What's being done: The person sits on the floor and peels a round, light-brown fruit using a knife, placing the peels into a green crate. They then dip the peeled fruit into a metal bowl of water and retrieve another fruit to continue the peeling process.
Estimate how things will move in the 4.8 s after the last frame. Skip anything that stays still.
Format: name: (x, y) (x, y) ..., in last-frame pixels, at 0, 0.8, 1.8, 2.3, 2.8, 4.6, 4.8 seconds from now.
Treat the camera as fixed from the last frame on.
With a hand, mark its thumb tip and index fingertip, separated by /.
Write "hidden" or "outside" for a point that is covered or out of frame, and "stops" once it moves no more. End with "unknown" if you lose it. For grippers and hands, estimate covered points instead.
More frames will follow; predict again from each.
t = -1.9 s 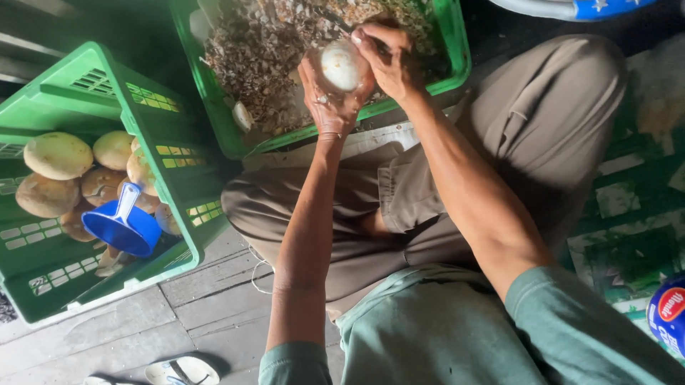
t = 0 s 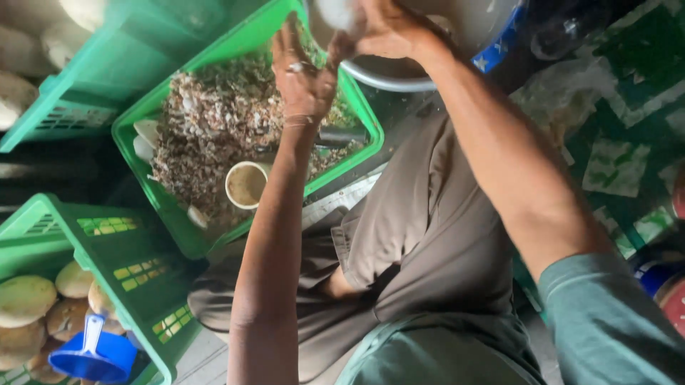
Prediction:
white peeled round fruit: (336, 11) (394, 40) (403, 55) (434, 50) (473, 45) hidden hidden
pale yellowish round fruit: hidden (439, 48) (486, 42) (512, 39) stops
left hand: (347, 40)/(303, 14) (386, 69)/(365, 62) (383, 45)/(383, 42) (407, 56)/(401, 53) (302, 102)/(291, 73) (197, 196)/(185, 194) (192, 196)/(186, 195)
right hand: (357, 52)/(354, 7) (447, 72)/(435, 23) (429, 37)/(423, 19) (424, 49)/(423, 54) (472, 19)/(476, 27) unknown

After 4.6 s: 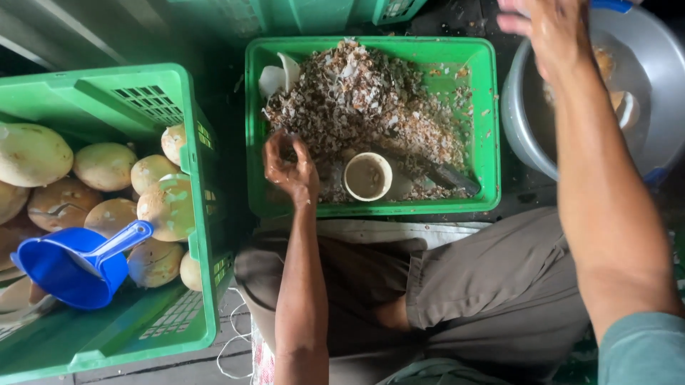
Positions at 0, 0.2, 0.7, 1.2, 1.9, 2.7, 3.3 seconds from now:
pale yellowish round fruit: (593, 166) (593, 166) (593, 166) (593, 166) (593, 119) (600, 100) (569, 115)
orange-brown unpeeled round fruit: (623, 109) (623, 109) (623, 109) (623, 109) (623, 109) (632, 101) (639, 96)
left hand: (297, 139)/(285, 130) (285, 136)/(276, 130) (269, 137)/(262, 136) (271, 142)/(266, 139) (300, 152)/(295, 144) (305, 155)/(301, 149) (303, 154)/(297, 151)

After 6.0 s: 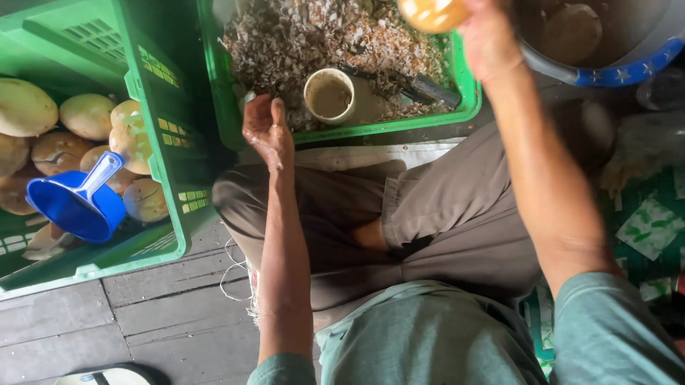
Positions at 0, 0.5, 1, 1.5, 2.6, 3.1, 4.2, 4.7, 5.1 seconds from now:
orange-brown unpeeled round fruit: hidden (326, 77) (331, 70) (325, 69) (339, 65) (336, 66) (344, 79) stops
left hand: (279, 103)/(273, 100) (317, 108)/(314, 93) (305, 105)/(297, 82) (348, 87)/(303, 39) (357, 76)/(343, 33) (360, 74)/(339, 36) (362, 90)/(349, 50) stops

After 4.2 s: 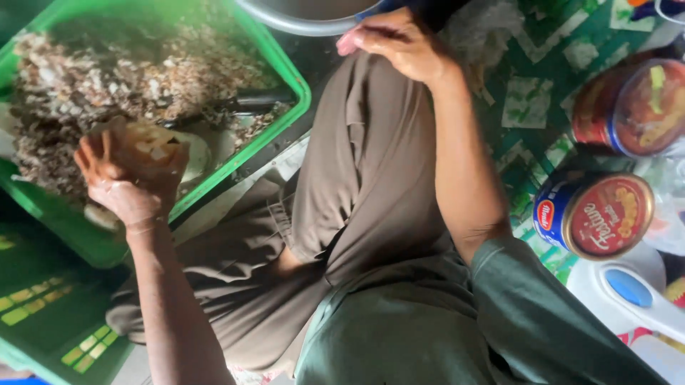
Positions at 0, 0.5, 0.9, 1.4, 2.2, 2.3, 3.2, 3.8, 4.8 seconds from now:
clear plastic snack bag: (479, 41) (479, 41) (479, 41) (454, 41) (466, 33) (474, 35) (453, 48) (440, 44) (463, 19)
left hand: (178, 148)/(125, 125) (185, 148)/(133, 125) (185, 148)/(129, 127) (191, 145)/(133, 118) stops
right hand: (355, 36)/(343, 41) (440, 75)/(416, 60) (501, 36)/(519, 6) (462, 59)/(484, 19) (503, 32)/(508, 12) (507, 49)/(515, 26) (439, 89)/(448, 47) (441, 51)/(444, 43) (441, 268)/(423, 322)

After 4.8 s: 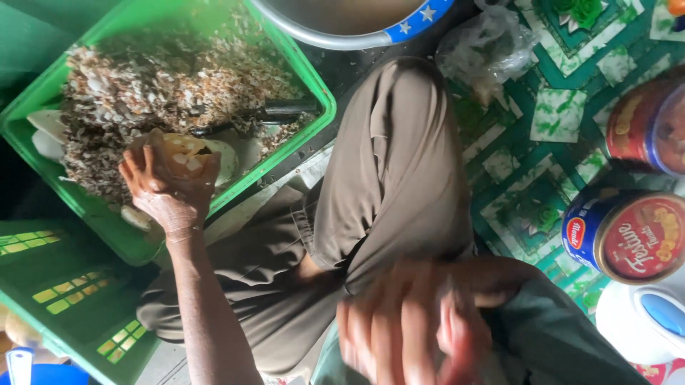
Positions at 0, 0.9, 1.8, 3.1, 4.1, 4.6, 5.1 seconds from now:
clear plastic snack bag: (485, 51) (485, 51) (494, 63) stops
yellow snack stick: hidden hidden hidden (517, 58) (393, 361) hidden hidden
right hand: (439, 305)/(419, 356) (493, 23)/(489, 16) (494, 91)/(502, 84) (523, 58)/(530, 46) (401, 330)/(397, 310) unknown

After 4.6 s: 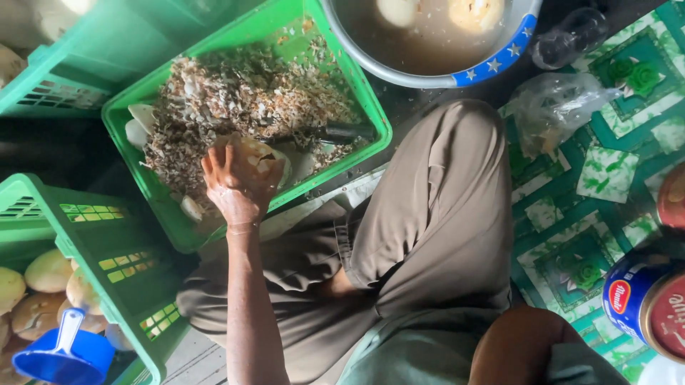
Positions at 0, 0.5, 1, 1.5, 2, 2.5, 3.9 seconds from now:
clear plastic snack bag: (554, 109) (554, 109) (554, 109) (555, 120) (538, 126) (543, 127) (560, 92)

